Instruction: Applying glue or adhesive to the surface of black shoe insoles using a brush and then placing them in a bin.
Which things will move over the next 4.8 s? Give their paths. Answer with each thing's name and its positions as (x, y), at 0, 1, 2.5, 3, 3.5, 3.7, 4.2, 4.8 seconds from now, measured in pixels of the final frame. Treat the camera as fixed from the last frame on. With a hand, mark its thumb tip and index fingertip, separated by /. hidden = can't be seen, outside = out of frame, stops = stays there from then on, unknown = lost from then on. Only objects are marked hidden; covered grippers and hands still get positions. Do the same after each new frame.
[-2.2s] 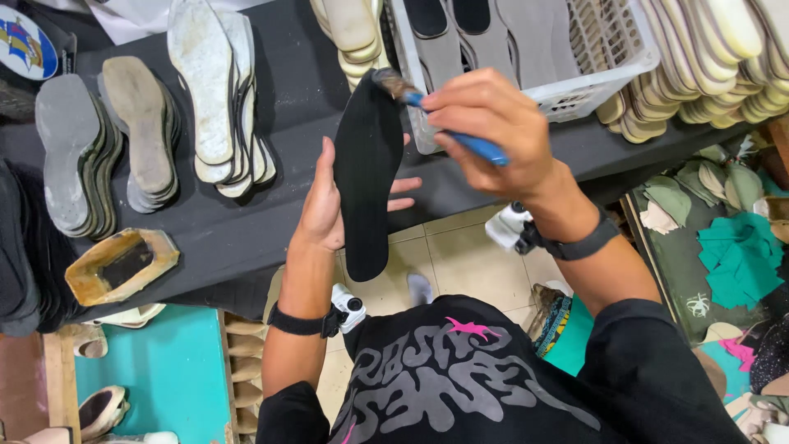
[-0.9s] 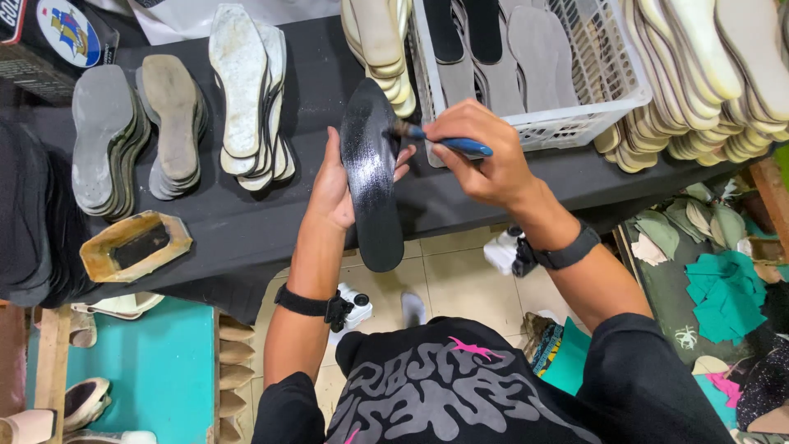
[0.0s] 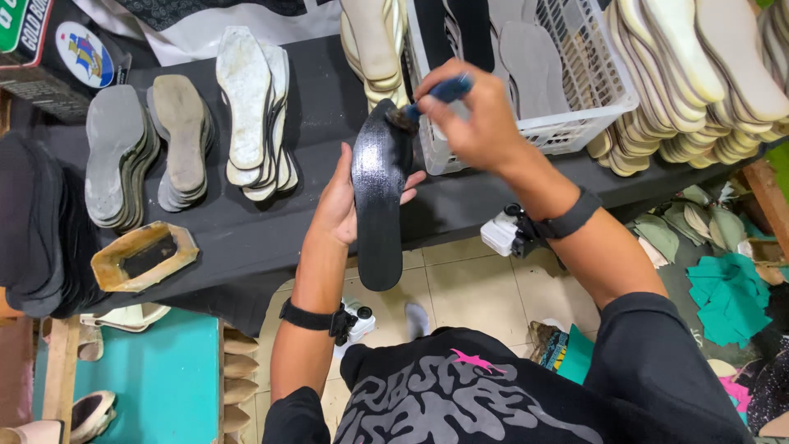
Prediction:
black insole: (380, 192) (372, 195) (384, 200) (385, 200) (384, 193) (385, 192) (374, 194) (360, 200)
blue-handled glue brush: (429, 100) (404, 202) (444, 183) (443, 205) (421, 242) (423, 225) (399, 222) (399, 139)
left hand: (341, 142)/(397, 142) (341, 154)/(381, 158) (351, 160)/(395, 163) (352, 159)/(397, 161) (350, 154)/(393, 154) (352, 157)/(398, 158) (340, 163)/(383, 161) (331, 164)/(372, 167)
right hand: (424, 103)/(425, 93) (402, 212)/(395, 201) (443, 191)/(441, 178) (439, 214)/(441, 203) (418, 260)/(413, 248) (422, 231)/(417, 222) (410, 248)/(397, 234) (395, 144)/(395, 131)

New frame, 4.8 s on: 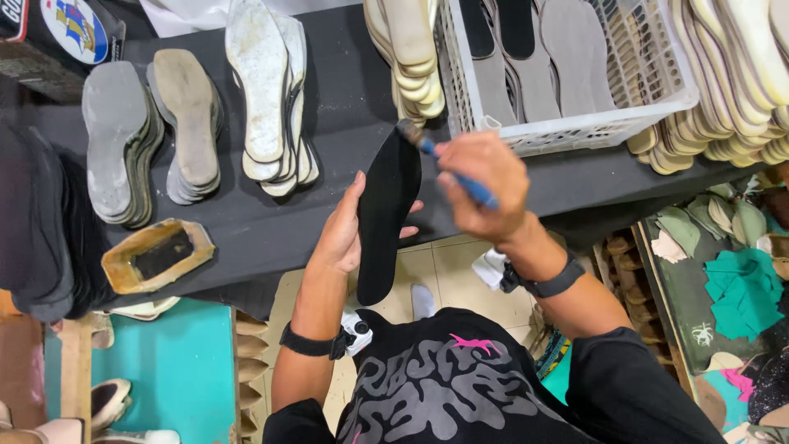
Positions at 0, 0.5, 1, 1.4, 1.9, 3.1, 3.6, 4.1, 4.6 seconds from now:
black insole: (387, 212) (347, 205) (327, 208) (201, 228) (133, 303) (303, 214) (505, 136) (560, 88) outside
blue-handled glue brush: (448, 165) (405, 162) (327, 252) (329, 191) (200, 244) (176, 251) stops
left hand: (358, 174)/(400, 174) (321, 165)/(364, 171) (297, 163)/(344, 168) (133, 213)/(193, 187) (61, 312)/(102, 275) (250, 187)/(307, 173) (463, 92)/(526, 89) (515, 35)/(554, 37) outside
right hand: (443, 171)/(446, 160) (392, 161)/(392, 152) (316, 263)/(306, 250) (316, 190)/(319, 180) (199, 269)/(164, 265) (346, 242)/(336, 216) (535, 170)/(539, 146) (596, 103)/(595, 77) outside

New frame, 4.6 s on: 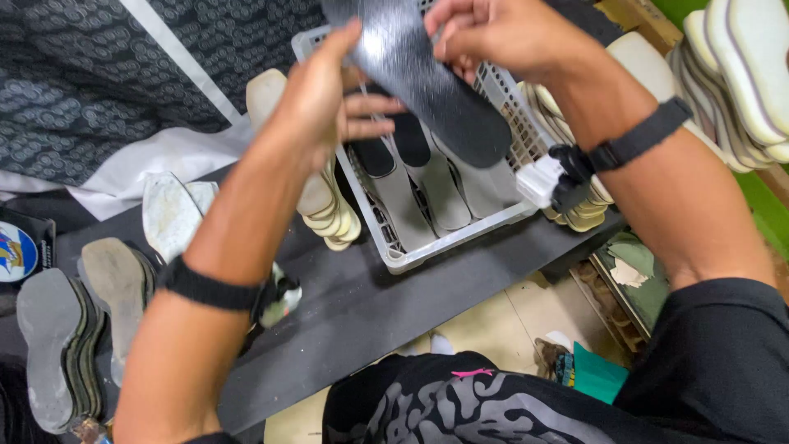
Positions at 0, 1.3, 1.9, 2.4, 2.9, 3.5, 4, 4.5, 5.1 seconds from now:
black insole: (419, 72) (444, 94) (318, 176) stops
left hand: (352, 27)/(369, 39) (310, 89)/(327, 84) (247, 190)/(276, 167) outside outside outside outside outside outside
right hand: (442, 58)/(432, 41) (461, 86)/(462, 86) (455, 0)/(447, 2) (465, 331)/(451, 319) (252, 416)/(249, 408) outside outside outside outside

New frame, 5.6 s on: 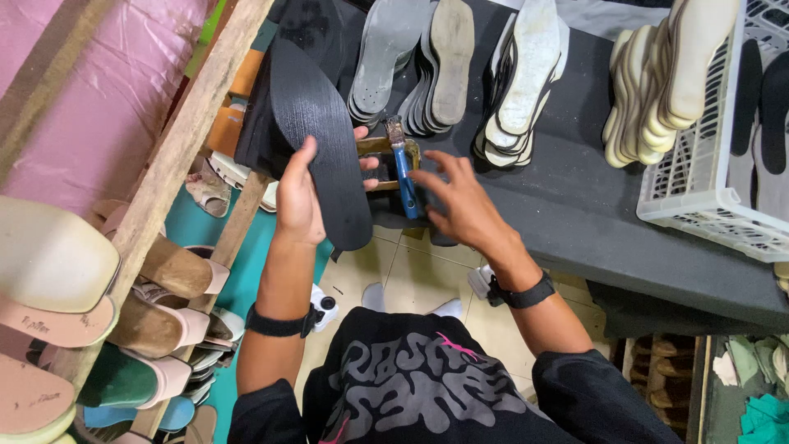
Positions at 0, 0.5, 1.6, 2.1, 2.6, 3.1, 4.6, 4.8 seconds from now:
black insole: (320, 144) (316, 152) (323, 157) (324, 159) (345, 152) (474, 179) (654, 270) (635, 258)
blue-handled glue brush: (402, 168) (397, 164) (402, 181) (422, 177) (440, 175) (615, 194) (784, 284) (752, 296)
left hand: (307, 142)/(344, 128) (280, 139)/(339, 130) (283, 138)/(343, 135) (282, 138)/(342, 134) (302, 135)/(369, 137) (451, 139)/(503, 158) (645, 230)/(670, 244) (636, 219)/(651, 234)
right hand: (432, 207)/(413, 172) (420, 205)/(389, 186) (398, 191)/(395, 180) (420, 179)/(419, 172) (441, 179)/(438, 171) (629, 196)/(632, 185) (773, 282)/outside (735, 296)/(767, 298)

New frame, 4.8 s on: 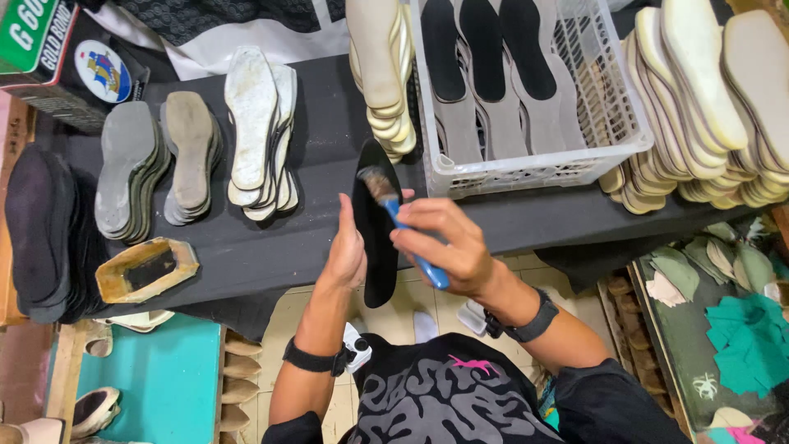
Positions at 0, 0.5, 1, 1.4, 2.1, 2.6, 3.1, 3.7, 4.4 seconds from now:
black insole: (376, 224) (362, 219) (367, 223) (362, 218) (369, 199) (358, 175) (346, 185) (339, 200) (351, 215)
blue-handled glue brush: (404, 229) (404, 272) (410, 185) (401, 229) (436, 225) (420, 295) (415, 277) (442, 296) (384, 286)
left hand: (340, 194)/(396, 188) (312, 186)/(378, 177) (319, 187)/(387, 179) (307, 183)/(371, 164) (322, 155)/(385, 144) (309, 134)/(371, 124) (295, 147)/(351, 127) (281, 170)/(343, 149) (295, 180)/(359, 166)
right hand: (401, 234)/(400, 229) (406, 288)/(397, 278) (406, 197)/(405, 182) (411, 249)/(393, 236) (432, 233)/(431, 223) (417, 308)/(413, 300) (412, 285)/(408, 281) (435, 301)/(433, 298) (391, 302)/(377, 295)

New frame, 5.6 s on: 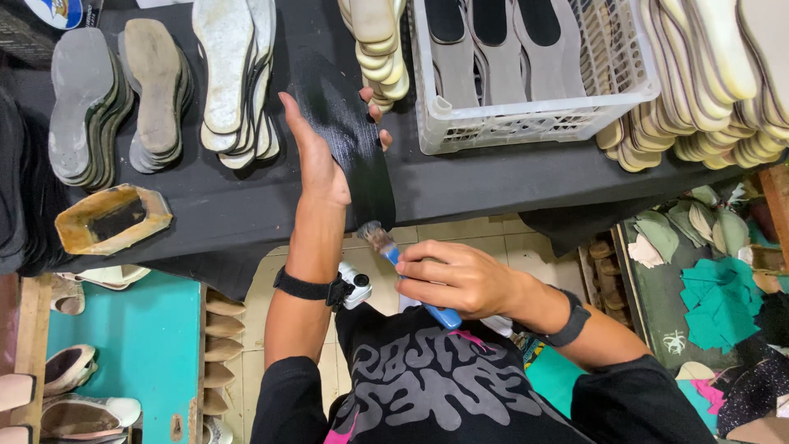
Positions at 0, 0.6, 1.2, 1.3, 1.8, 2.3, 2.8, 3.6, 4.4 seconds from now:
black insole: (349, 141) (350, 141) (337, 138) (335, 139) (357, 166) (330, 186) (307, 182) (207, 167) (195, 154)
blue-handled glue brush: (409, 274) (448, 263) (408, 274) (409, 281) (472, 213) (357, 210) (346, 169) (184, 188) (175, 245)
left hand: (278, 94)/(363, 91) (278, 97)/(361, 85) (265, 105)/(347, 85) (261, 108)/(331, 82) (288, 126)/(375, 111) (274, 137)/(347, 122) (256, 132)/(332, 128) (150, 121)/(232, 116) (133, 107)/(207, 99)
right hand: (418, 293)/(404, 279) (443, 269)/(444, 260) (407, 276)/(403, 270) (404, 291)/(400, 283) (465, 213)/(468, 206) (367, 228)/(348, 212) (339, 184)/(333, 173) (182, 196)/(176, 188) (174, 254)/(163, 248)

